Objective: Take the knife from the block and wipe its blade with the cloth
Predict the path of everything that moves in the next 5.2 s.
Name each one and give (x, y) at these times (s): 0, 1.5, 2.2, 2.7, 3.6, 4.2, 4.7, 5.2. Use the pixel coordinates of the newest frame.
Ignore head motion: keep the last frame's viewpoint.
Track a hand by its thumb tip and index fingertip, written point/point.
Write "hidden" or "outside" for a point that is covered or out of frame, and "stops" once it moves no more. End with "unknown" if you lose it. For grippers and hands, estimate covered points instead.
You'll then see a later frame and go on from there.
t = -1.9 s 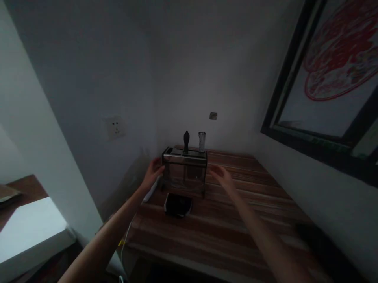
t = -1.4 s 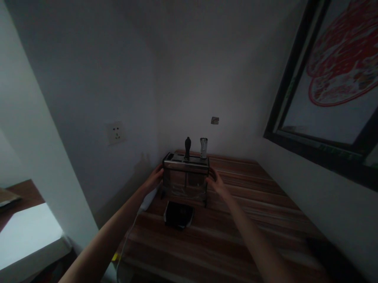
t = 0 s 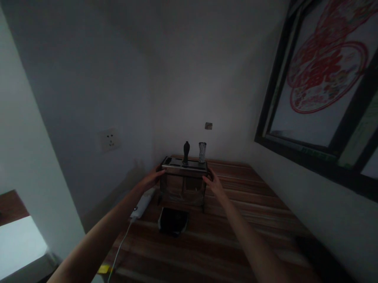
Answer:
metal knife rack: (183, 182) (217, 190) stops
black cloth with white edge: (173, 221) (173, 221) (173, 221) (173, 221) (177, 225) (215, 238) (217, 231) (215, 229)
black-handled thin knife (honing steel): (186, 160) (219, 165) stops
left hand: (166, 171)/(169, 166) (199, 180)/(199, 169) (194, 178)/(195, 170) (178, 197)/(180, 194) (177, 214)/(177, 213) (215, 222)/(213, 225) (214, 224)/(214, 216) (212, 221)/(209, 216)
right hand: (203, 176)/(204, 167) (238, 184)/(237, 175) (243, 187)/(240, 178) (212, 213)/(211, 213) (185, 221)/(186, 217) (218, 228)/(217, 222) (222, 222)/(222, 216) (219, 230)/(216, 216)

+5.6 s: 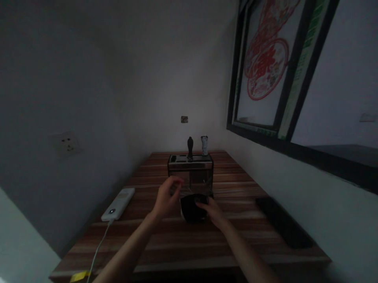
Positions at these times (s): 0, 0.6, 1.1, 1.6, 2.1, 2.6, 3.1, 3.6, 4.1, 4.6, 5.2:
black cloth with white edge: (194, 208) (193, 207) (194, 205) (194, 205) (194, 205) (194, 205) (197, 200) (203, 191) (202, 191) (196, 196) (194, 197)
black-handled thin knife (honing steel): (190, 154) hidden hidden (189, 152) (189, 138) (188, 120) (198, 143) (205, 189) (203, 185) (199, 184) (200, 184)
left hand: (180, 184)/(182, 183) (192, 151)/(195, 156) unknown
right hand: (196, 202)/(196, 197) (195, 202)/(196, 196) (196, 201)/(196, 195) (196, 200)/(197, 195) (196, 200)/(197, 196) (196, 200)/(196, 195) (200, 195)/(201, 191) (210, 187)/(210, 185) (210, 187)/(210, 186) (217, 186)/(201, 191) (202, 204)/(198, 193)

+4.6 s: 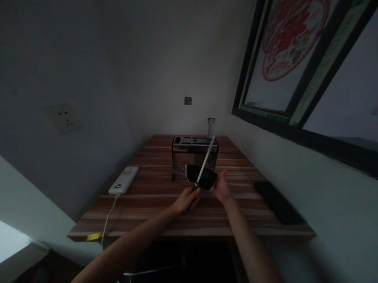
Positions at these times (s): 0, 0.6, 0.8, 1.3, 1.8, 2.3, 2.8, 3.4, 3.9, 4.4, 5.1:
black cloth with white edge: (201, 177) (199, 177) (199, 178) (201, 180) (208, 175) (225, 169) (235, 159) (209, 164) (193, 174) (195, 174) (210, 160)
black-handled thin knife (honing steel): (203, 166) (204, 166) (207, 169) (208, 169) (212, 168) (215, 178) (216, 179) (205, 172) (198, 164) (200, 163) (204, 170)
left hand: (200, 189)/(196, 199) (200, 189)/(197, 198) (201, 191)/(199, 199) (203, 190)/(199, 197) (204, 191)/(199, 199) (207, 196)/(197, 206) (206, 197)/(197, 210) (204, 191)/(195, 206) (197, 188)/(195, 192) (197, 187)/(196, 191) (201, 188)/(197, 195)
right hand: (222, 168)/(204, 172) (206, 184)/(202, 175) (202, 187)/(201, 176) (199, 183)/(199, 178) (206, 176)/(207, 173) (225, 167)/(226, 165) (237, 156)/(237, 155) (207, 162)/(206, 163) (189, 178)/(190, 173) (192, 176)/(193, 170) (207, 159)/(207, 160)

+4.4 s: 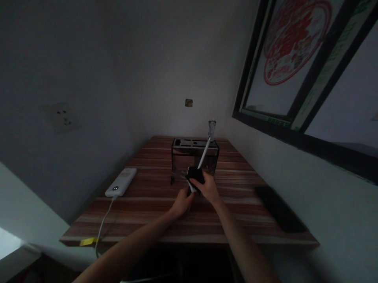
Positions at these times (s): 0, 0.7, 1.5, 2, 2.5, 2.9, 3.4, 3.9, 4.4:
black cloth with white edge: (195, 178) (210, 163) (219, 152) (207, 163) (197, 180) (197, 180) (201, 176) (210, 160) (217, 147)
black-handled thin knife (honing steel): (200, 167) (204, 173) (206, 174) (202, 173) (202, 169) (203, 170) stops
right hand: (191, 180)/(192, 173) (207, 162)/(207, 163) (219, 149)/(216, 151) (204, 164)/(204, 167) (193, 181)/(194, 176) (193, 181)/(195, 175) (199, 175)/(199, 173) (206, 158)/(206, 158) (216, 143)/(215, 147)

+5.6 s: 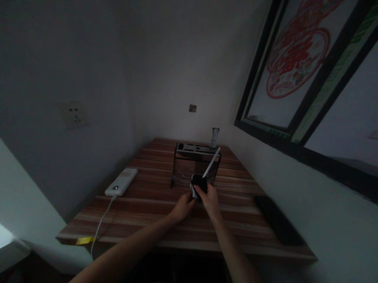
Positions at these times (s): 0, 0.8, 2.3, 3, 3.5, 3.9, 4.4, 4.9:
black cloth with white edge: (198, 186) (200, 182) (209, 173) (201, 186) (203, 186) (208, 178) (223, 157) (226, 154)
right hand: (196, 185)/(197, 184) (197, 181)/(198, 178) (206, 172)/(204, 173) (198, 187)/(199, 185) (200, 185)/(200, 183) (205, 176)/(205, 176) (220, 154)/(219, 155) (221, 152)/(220, 154)

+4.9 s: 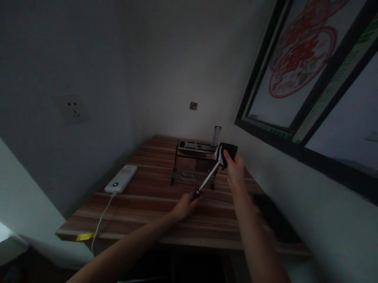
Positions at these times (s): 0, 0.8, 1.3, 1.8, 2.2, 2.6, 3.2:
black cloth with white edge: (227, 153) (200, 183) (201, 183) (205, 175) (215, 164) (226, 155) (225, 156)
right hand: (223, 150)/(221, 153) (196, 183)/(198, 180) (197, 182)/(198, 180) (203, 174)/(202, 173) (212, 161)/(211, 162) (224, 151)/(221, 152) (223, 153)/(221, 155)

